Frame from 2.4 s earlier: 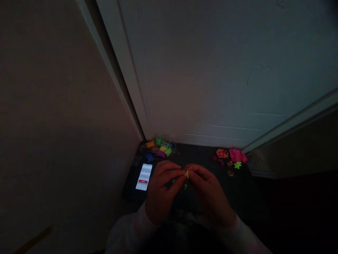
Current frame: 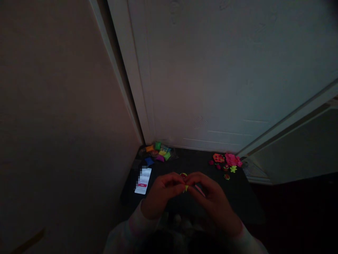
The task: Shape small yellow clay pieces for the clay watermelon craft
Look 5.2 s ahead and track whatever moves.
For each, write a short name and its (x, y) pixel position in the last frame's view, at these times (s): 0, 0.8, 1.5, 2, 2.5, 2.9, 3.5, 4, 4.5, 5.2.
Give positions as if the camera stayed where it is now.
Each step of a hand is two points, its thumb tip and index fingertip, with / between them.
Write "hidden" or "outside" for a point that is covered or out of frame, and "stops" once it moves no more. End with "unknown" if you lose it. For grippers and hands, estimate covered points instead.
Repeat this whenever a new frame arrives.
small yellow clay piece: (186, 188) (187, 185) (187, 185) (188, 185) (190, 185) (188, 182) (187, 180) (188, 181) (187, 180) (187, 185)
left hand: (186, 187)/(185, 186) (187, 184)/(186, 184) (187, 184)/(187, 183) (188, 186)/(188, 185) (186, 186)/(188, 184) (184, 183)/(186, 181) (182, 180)/(185, 178) (183, 181)/(186, 179) (182, 180)/(182, 180) (186, 186)/(187, 183)
right hand: (187, 189)/(185, 188) (189, 186)/(186, 184) (189, 186)/(185, 184) (191, 186)/(187, 184) (191, 187)/(188, 184) (189, 182)/(187, 181) (188, 182)/(186, 181) (188, 182)/(186, 182) (187, 181)/(186, 181) (190, 187)/(186, 184)

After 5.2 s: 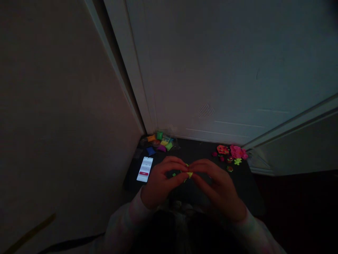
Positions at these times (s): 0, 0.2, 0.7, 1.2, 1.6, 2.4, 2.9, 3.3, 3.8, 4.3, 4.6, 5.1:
small yellow clay piece: (190, 174) (189, 175) (188, 174) (188, 173) (186, 169) (186, 167) (187, 167) (188, 167) (188, 168) (188, 168) (189, 168) (191, 170)
left hand: (188, 175)/(189, 172) (188, 175)/(188, 175) (187, 173)/(187, 172) (187, 171)/(188, 171) (184, 167)/(186, 167) (182, 166)/(184, 167) (184, 166)/(185, 168) (185, 166)/(186, 166) (186, 168)/(186, 167) (186, 168)/(186, 167) (187, 168)/(188, 168) (190, 170)/(189, 167)
right hand: (193, 177)/(188, 174) (191, 176)/(187, 173) (191, 175)/(186, 173) (191, 174)/(188, 171) (191, 170)/(187, 167) (193, 176)/(190, 172) (193, 174)/(188, 170) (193, 172)/(190, 169) (194, 172)/(191, 171) (195, 173)/(194, 168) (195, 173)/(191, 171) (192, 176)/(192, 172)

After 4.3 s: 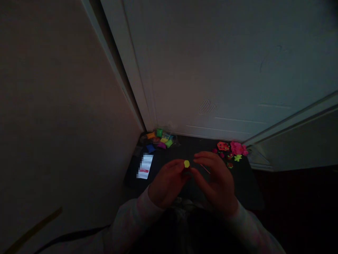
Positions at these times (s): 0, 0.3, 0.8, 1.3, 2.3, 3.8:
left hand: (185, 164)/(185, 163) (185, 164)/(187, 163) (188, 166)/(188, 163) (188, 166)/(188, 164) (189, 170)/(190, 168) (183, 165)/(185, 163)
right hand: (194, 169)/(193, 164) (193, 169)/(189, 167) (191, 172)/(191, 168) (195, 171)/(190, 167) (193, 174)/(192, 172) (198, 167)/(196, 163)

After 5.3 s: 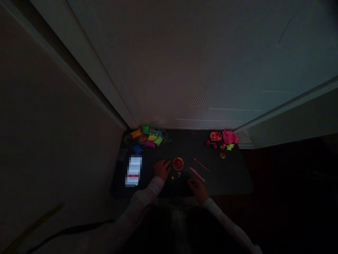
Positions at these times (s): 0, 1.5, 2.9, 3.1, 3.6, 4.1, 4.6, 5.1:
left hand: (170, 167)/(169, 163) (183, 187)/(180, 187) unknown
right hand: (187, 180)/(187, 178) (181, 188)/(180, 189) (201, 175)/(199, 178) (201, 174)/(197, 176) (196, 176)/(196, 177) (194, 214)/(179, 180) (191, 236)/(174, 199) (193, 239)/(174, 197)

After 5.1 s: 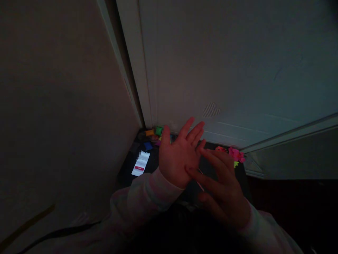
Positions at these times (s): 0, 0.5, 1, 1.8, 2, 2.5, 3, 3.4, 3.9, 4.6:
left hand: (168, 125)/(195, 118) (168, 124)/(195, 117) (169, 126)/(198, 117) (163, 125)/(192, 114) (162, 124)/(191, 113) (163, 123)/(192, 114) (161, 123)/(189, 113) (157, 123)/(182, 112) (153, 120)/(180, 104) (156, 121)/(180, 107)
right hand: (195, 193)/(185, 168) (195, 194)/(186, 167) (198, 190)/(188, 166) (204, 184)/(192, 165) (206, 179)/(193, 164) (195, 170)/(189, 165) (193, 175)/(188, 173) (191, 185)/(184, 175) (195, 183)/(186, 173) (191, 174)/(185, 171)

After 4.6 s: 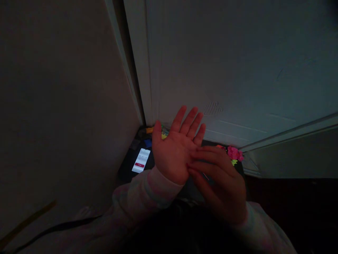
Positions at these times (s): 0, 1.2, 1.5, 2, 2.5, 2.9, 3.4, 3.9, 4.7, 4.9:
small yellow clay piece: hidden hidden hidden hidden hidden (175, 175) (175, 175) (180, 172) (203, 159) (203, 160)
tiny dark red clay bit: hidden hidden hidden (184, 164) (183, 166) hidden hidden hidden (205, 163) (205, 162)
left hand: (160, 120)/(184, 106) (145, 119)/(182, 97) (140, 123)/(185, 94) (142, 118)/(178, 97) (154, 120)/(188, 110) (178, 146)/(181, 144) (176, 177)/(176, 173) unknown
right hand: (194, 171)/(189, 168) (181, 165)/(175, 162) (184, 167)/(178, 155) (189, 165)/(189, 145) (191, 169)/(186, 166) (200, 170)/(198, 170) (209, 185)/(209, 185) (214, 187)/(213, 188) (208, 169)/(207, 166) (208, 168)/(206, 165)

